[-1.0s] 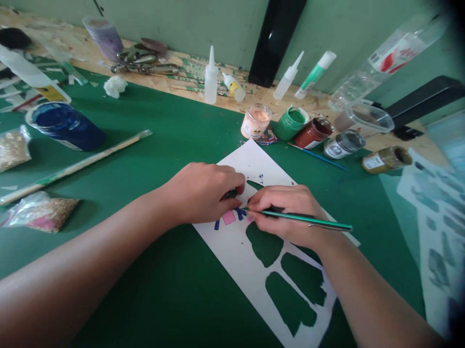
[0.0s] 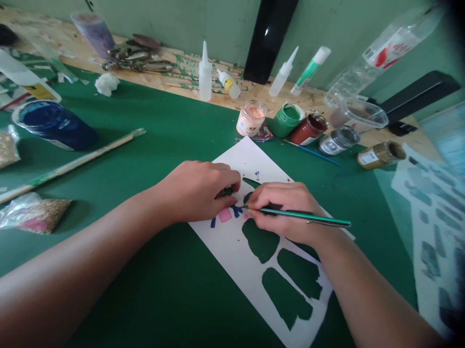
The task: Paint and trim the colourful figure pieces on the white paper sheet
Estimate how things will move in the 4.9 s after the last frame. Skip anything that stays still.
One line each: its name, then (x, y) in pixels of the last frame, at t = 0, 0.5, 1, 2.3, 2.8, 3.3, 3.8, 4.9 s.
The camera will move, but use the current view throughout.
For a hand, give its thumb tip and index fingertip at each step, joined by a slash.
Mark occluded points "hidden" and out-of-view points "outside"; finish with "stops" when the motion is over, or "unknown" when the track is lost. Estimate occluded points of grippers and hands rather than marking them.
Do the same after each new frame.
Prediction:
green and black pencil: (296, 216) (298, 215) (316, 198) (311, 198) (307, 195) (306, 196) (306, 191) (292, 201)
white paper sheet with cut-outs and colourful figure: (266, 241) (266, 241) (272, 238) (245, 245) (220, 249) (218, 248) (218, 244) (214, 246)
left hand: (231, 198)/(231, 192) (230, 197)/(230, 192) (232, 195)/(231, 196) (231, 197)/(243, 186) (226, 212)/(234, 187) (252, 204)/(247, 207) (230, 211)/(247, 194) (228, 212)/(248, 203)
right hand: (252, 214)/(254, 218) (253, 214)/(258, 220) (265, 190)/(267, 194) (261, 200)/(262, 201) (259, 198)/(261, 200) (259, 199)/(262, 198) (258, 196)/(262, 199) (250, 207)/(252, 208)

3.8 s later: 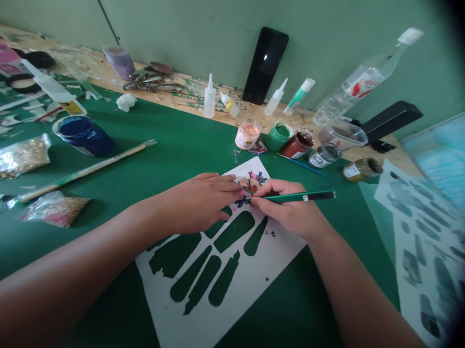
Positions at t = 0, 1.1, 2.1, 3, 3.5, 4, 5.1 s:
green and black pencil: (292, 197) (281, 205) (284, 206) (301, 194) (318, 194) (347, 196) (275, 219)
white paper sheet with cut-outs and colourful figure: (216, 244) (212, 245) (213, 243) (215, 244) (260, 254) (261, 235) (258, 240)
left hand: (227, 214)/(243, 200) (225, 215)/(243, 207) (223, 215)/(240, 206) (224, 215)/(242, 200) (232, 207)/(244, 197) (215, 210)/(210, 202) (229, 206)/(242, 189)
right hand: (252, 201)/(255, 204) (245, 210)/(247, 211) (248, 212)/(250, 214) (261, 193)/(265, 193) (273, 179)/(275, 183) (294, 181)/(291, 182) (236, 217)/(240, 221)

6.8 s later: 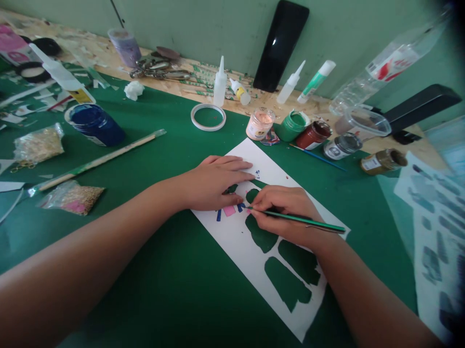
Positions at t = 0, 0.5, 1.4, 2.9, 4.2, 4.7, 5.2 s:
green and black pencil: (294, 218) (297, 219) (291, 215) (284, 214) (285, 221) (287, 222) (299, 207)
white paper sheet with cut-outs and colourful figure: (269, 231) (270, 231) (251, 202) stops
left hand: (241, 199)/(255, 180) (241, 199)/(254, 180) (234, 201)/(252, 172) (231, 201)/(248, 174) stops
right hand: (254, 214)/(258, 220) (256, 215)/(261, 223) (247, 211)/(252, 212) (243, 210)/(248, 214) (245, 212)/(251, 222) (247, 213)/(253, 221) (255, 202)/(261, 206)

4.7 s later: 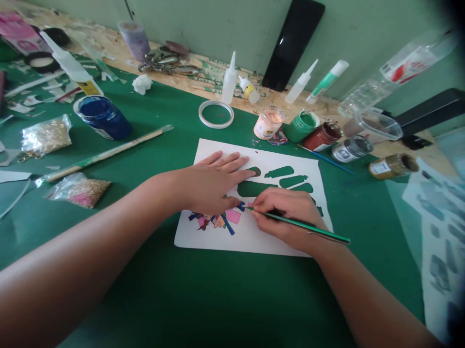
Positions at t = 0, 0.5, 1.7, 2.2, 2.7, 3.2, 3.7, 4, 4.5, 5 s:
green and black pencil: (296, 223) (310, 209) (332, 222) (299, 211) (296, 212) (297, 219) (300, 221) (301, 220) (304, 221) (382, 200)
white paper sheet with cut-outs and colourful figure: (256, 200) (256, 201) (267, 234) (263, 255) (261, 256) (264, 257) (262, 256) (262, 256) (262, 256) (273, 242)
left hand: (237, 202)/(255, 173) (238, 201)/(255, 173) (237, 204)/(252, 195) (247, 199)/(260, 192) (243, 207)/(256, 197) (243, 207)/(259, 193) (243, 207)/(262, 188) (243, 207)/(260, 189) (244, 207)/(262, 188) (233, 195)/(247, 183)
right hand: (254, 213)/(260, 221) (264, 202)/(269, 207) (284, 239)/(290, 239) (253, 213)/(256, 214) (252, 214)/(254, 214) (252, 217)/(257, 222) (252, 219)/(261, 225) (253, 219)/(261, 226) (255, 219)/(265, 229) (328, 190)/(333, 195)

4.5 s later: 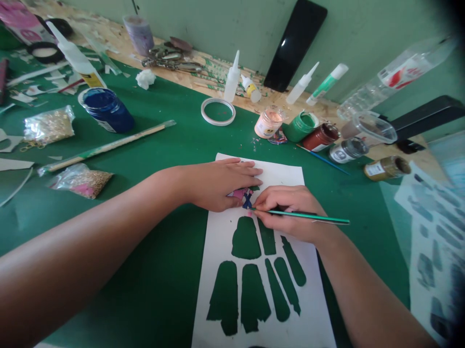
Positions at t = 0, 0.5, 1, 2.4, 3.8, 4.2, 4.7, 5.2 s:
green and black pencil: (300, 216) (373, 195) (403, 199) (297, 205) (303, 210) stops
white paper sheet with cut-outs and colourful figure: (259, 249) (270, 236) (264, 207) (255, 194) (256, 195) (255, 196) hidden hidden
left hand: (243, 202)/(261, 185) (233, 190)/(246, 179) (217, 195)/(232, 182) (245, 199)/(257, 181) stops
right hand: (253, 214)/(263, 223) (324, 185)/(329, 190) (329, 186)/(333, 191) (256, 207)/(260, 208) (258, 209)/(266, 216) (259, 209)/(269, 218) stops

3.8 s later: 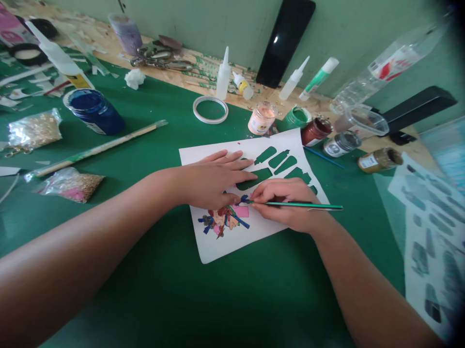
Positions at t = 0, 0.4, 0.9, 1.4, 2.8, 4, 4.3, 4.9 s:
green and black pencil: (296, 205) (297, 205) (298, 205) (300, 206) (312, 191) (285, 201) (285, 202) (287, 209)
white paper sheet with cut-outs and colourful figure: (251, 192) (250, 193) hidden hidden (249, 192) (269, 236) stops
right hand: (253, 206)/(261, 212) (254, 206)/(264, 214) (256, 206)/(266, 214) (257, 206)/(266, 214) (268, 190)/(272, 189) (244, 203)/(249, 206) (243, 205)/(248, 208) (244, 206)/(248, 212)

